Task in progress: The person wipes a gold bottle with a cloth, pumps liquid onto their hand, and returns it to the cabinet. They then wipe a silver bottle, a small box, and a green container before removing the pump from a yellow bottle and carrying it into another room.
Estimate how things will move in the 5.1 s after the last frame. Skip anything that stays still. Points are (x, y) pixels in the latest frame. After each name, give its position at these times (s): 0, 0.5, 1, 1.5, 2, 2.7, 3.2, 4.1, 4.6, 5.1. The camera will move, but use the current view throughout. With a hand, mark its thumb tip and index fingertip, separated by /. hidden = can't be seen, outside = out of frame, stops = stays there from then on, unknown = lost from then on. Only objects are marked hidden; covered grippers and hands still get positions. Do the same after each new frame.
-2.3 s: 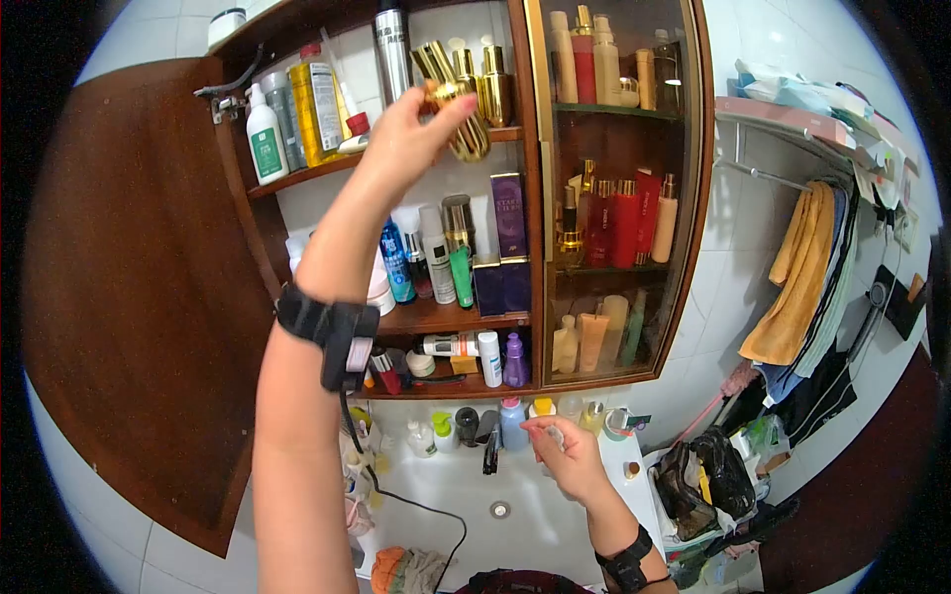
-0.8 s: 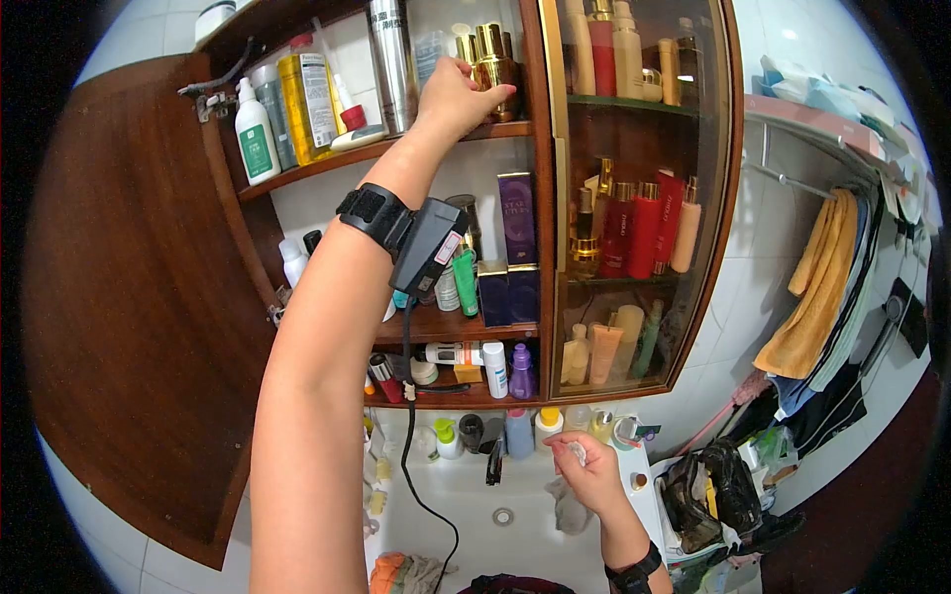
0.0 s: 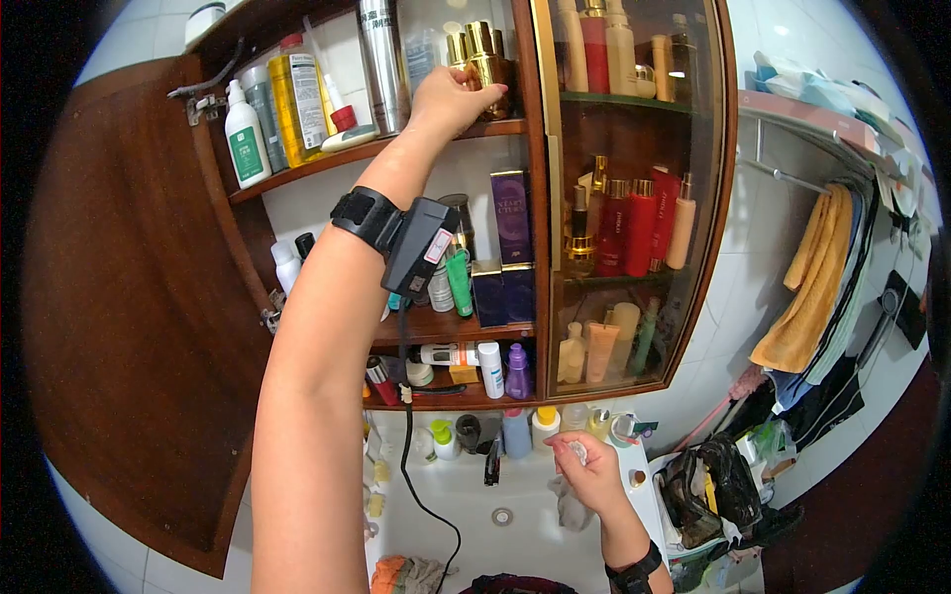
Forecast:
shiny gold bottle: (486, 67) (476, 63) (479, 64) (437, 55) (479, 193) (644, 520) (706, 591) (723, 571) (717, 577) (714, 583)
white wiping cloth: (572, 499) (561, 507) (567, 507) (573, 508) (563, 511) (655, 563) outside (702, 588) outside outside
left hand: (506, 91)/(470, 90) (486, 75)/(476, 78) (489, 85)/(470, 71) (448, 60)/(443, 66) (470, 217)/(495, 194) (620, 528)/(621, 513) (647, 532)/(647, 529) (657, 516)/(655, 517) (660, 519)/(658, 521) (654, 527)/(653, 526)

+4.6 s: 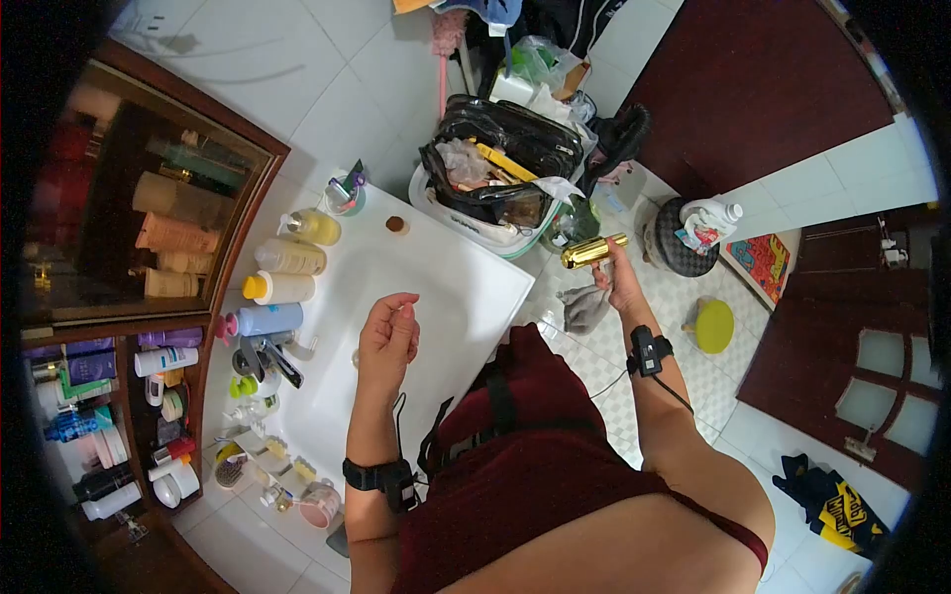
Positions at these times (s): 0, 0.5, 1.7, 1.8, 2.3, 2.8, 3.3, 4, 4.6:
shiny gold bottle: (594, 251) (600, 250) (600, 218) (584, 227) hidden hidden hidden hidden hidden
white wiping cloth: (585, 303) (588, 297) (594, 283) (597, 277) (531, 358) (294, 413) (285, 498) (264, 511) (252, 499)
left hand: (410, 305)/(417, 299) (416, 315)/(420, 307) (425, 318)/(429, 309) (426, 319)/(430, 310) (456, 366)/(446, 331) (283, 416)/(285, 380) (253, 508)/(254, 486) (236, 519)/(235, 493) (222, 513)/(226, 477)
right hand: (610, 238)/(597, 249) (610, 245)/(603, 251) (618, 227)/(609, 236) (619, 230)/(611, 241) (491, 309)/(506, 330) (311, 437)/(283, 399) (146, 482)/(118, 456) unknown

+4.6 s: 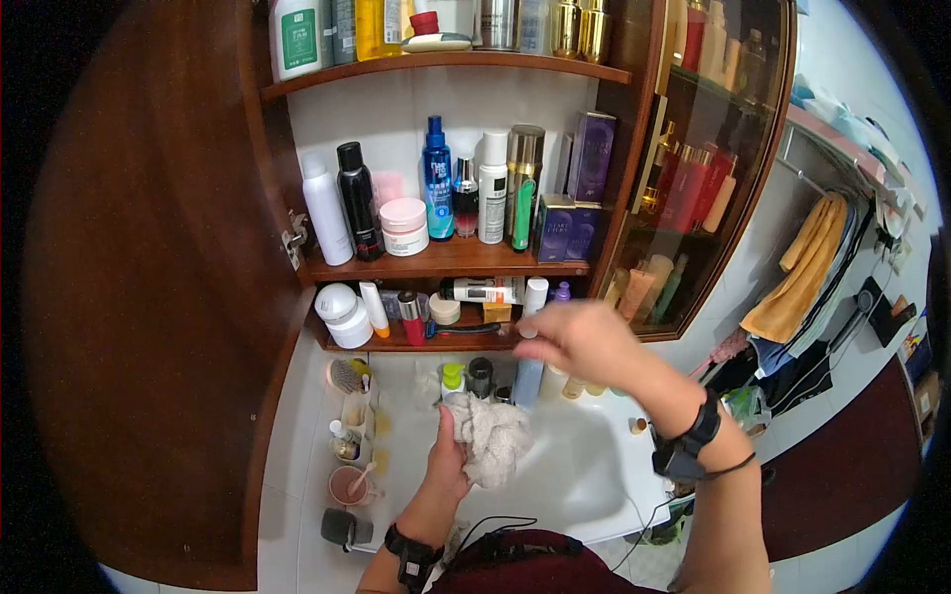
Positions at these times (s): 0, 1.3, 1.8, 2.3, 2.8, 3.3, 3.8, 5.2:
white wiping cloth: (490, 438) (505, 467) (477, 492) (490, 368) (514, 251) (519, 245) (511, 249) (508, 287)
tall bronze bottle with gold band: (525, 174) (525, 174) (525, 174) (525, 174) (525, 169) (524, 166) (536, 132) (603, 224)
small green tube: (523, 215) (523, 215) (523, 215) (523, 215) (523, 215) (518, 203) (504, 207) (523, 209)
left hand: (440, 406)/(484, 403) (498, 474)/(484, 448) (457, 470)/(455, 456) (495, 330)/(495, 324) (518, 224)/(500, 216) (514, 220)/(500, 207) (503, 226)/(488, 214) (514, 237)/(505, 235)
right hand: (528, 356)/(531, 329) (511, 481)/(505, 430) (532, 312)/(533, 295) (524, 151)/(550, 108) (510, 154)/(539, 116) (521, 153)/(546, 125) (531, 111)/(556, 80) (630, 169)/(628, 145)

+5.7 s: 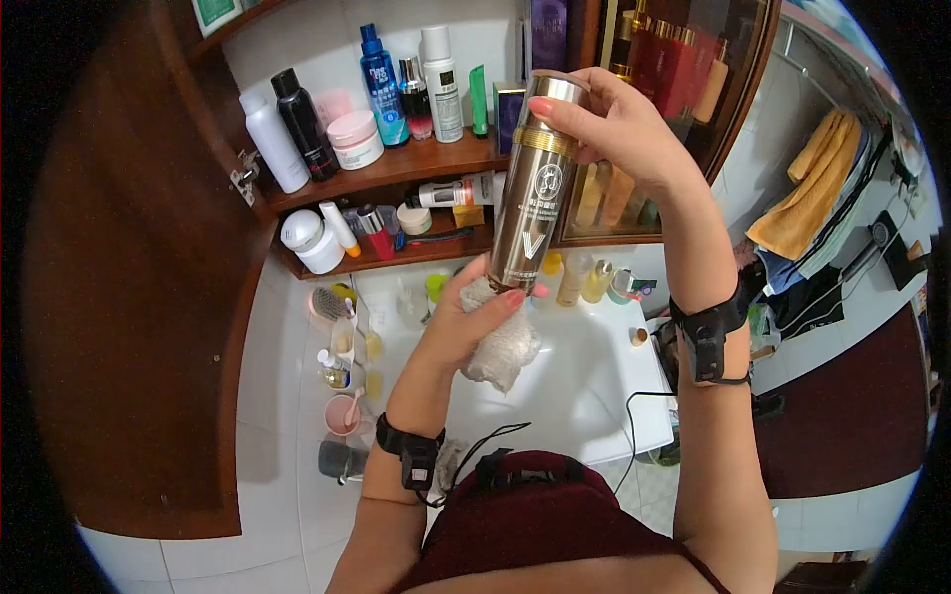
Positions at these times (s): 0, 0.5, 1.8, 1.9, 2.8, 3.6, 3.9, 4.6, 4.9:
white wiping cloth: (501, 342) (535, 373) (540, 342) (544, 334) (529, 334) (526, 345) (539, 346) (545, 345) (486, 336)
tall bronze bottle with gold band: (535, 186) (580, 222) (576, 345) (558, 365) (542, 382) (539, 331) (563, 337) (600, 279) (543, 291)
left hand: (522, 297)/(525, 252) (552, 327)/(567, 297) (532, 305)/(531, 299) (525, 296)/(529, 296) (529, 315)/(523, 285) (544, 352)/(532, 307) (552, 339)/(539, 308) (557, 356)/(547, 301) (469, 293)/(503, 280)
right hand: (538, 109)/(557, 100) (583, 230)/(559, 199) (574, 365)/(574, 329) (559, 382)/(564, 335) (528, 394)/(517, 369) (575, 308)/(542, 282) (566, 290)/(555, 267) (631, 239)/(628, 205) (490, 323)/(528, 251)

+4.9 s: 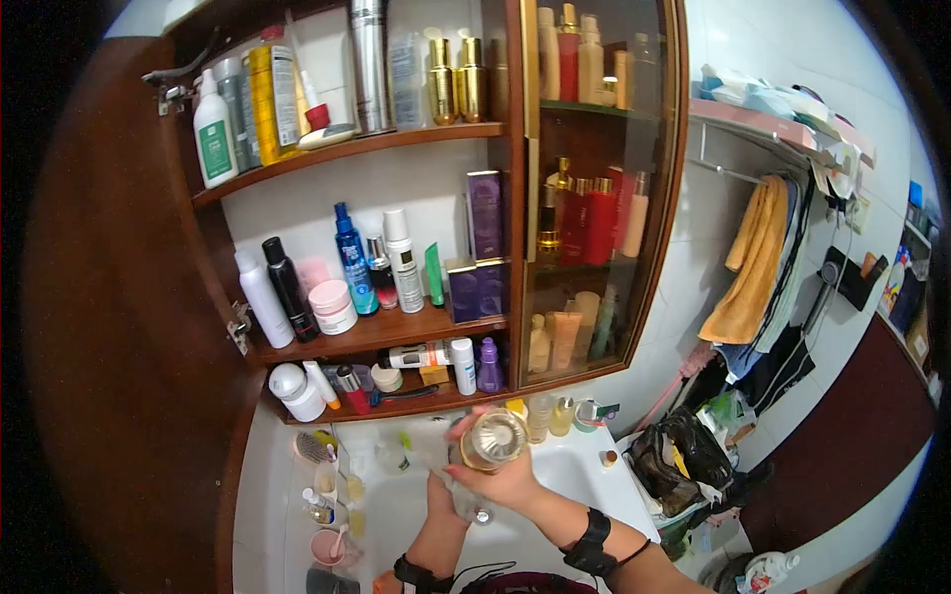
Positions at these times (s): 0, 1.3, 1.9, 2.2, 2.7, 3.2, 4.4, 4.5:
white wiping cloth: (453, 478) (427, 475) stops
tall bronze bottle with gold band: (492, 441) (456, 172) (457, 50) (457, 51) (449, 55) stops
left hand: (436, 444)/(464, 431) (419, 462)/(436, 454) (431, 464)/(438, 452) (432, 468)/(438, 456) (440, 468)/(446, 459) (425, 456)/(440, 449) (433, 463)/(437, 447) (432, 465)/(435, 448)
right hand: (451, 469)/(476, 412) (445, 158)/(468, 134) (420, 64)/(500, 17) (430, 69)/(497, 13) (450, 87)/(476, 36) (455, 244)/(455, 237) (440, 237)/(439, 234) (442, 240)/(441, 236)

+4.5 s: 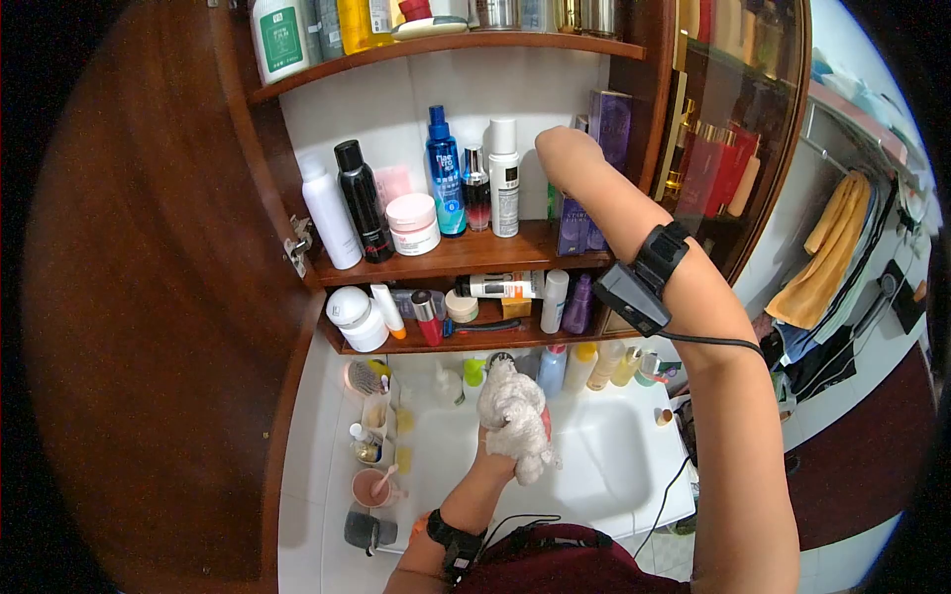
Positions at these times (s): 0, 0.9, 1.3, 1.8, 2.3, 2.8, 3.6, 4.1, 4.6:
silver spray can with black cap: (498, 13) (498, 13) (498, 13) outside outside (525, 145) (534, 166) (532, 167) (534, 159)
right hand: (554, 160)/(550, 156) outside outside outside outside (512, 169)/(566, 119) (526, 179)/(578, 110) (531, 181)/(581, 108) (505, 269)/(530, 224)

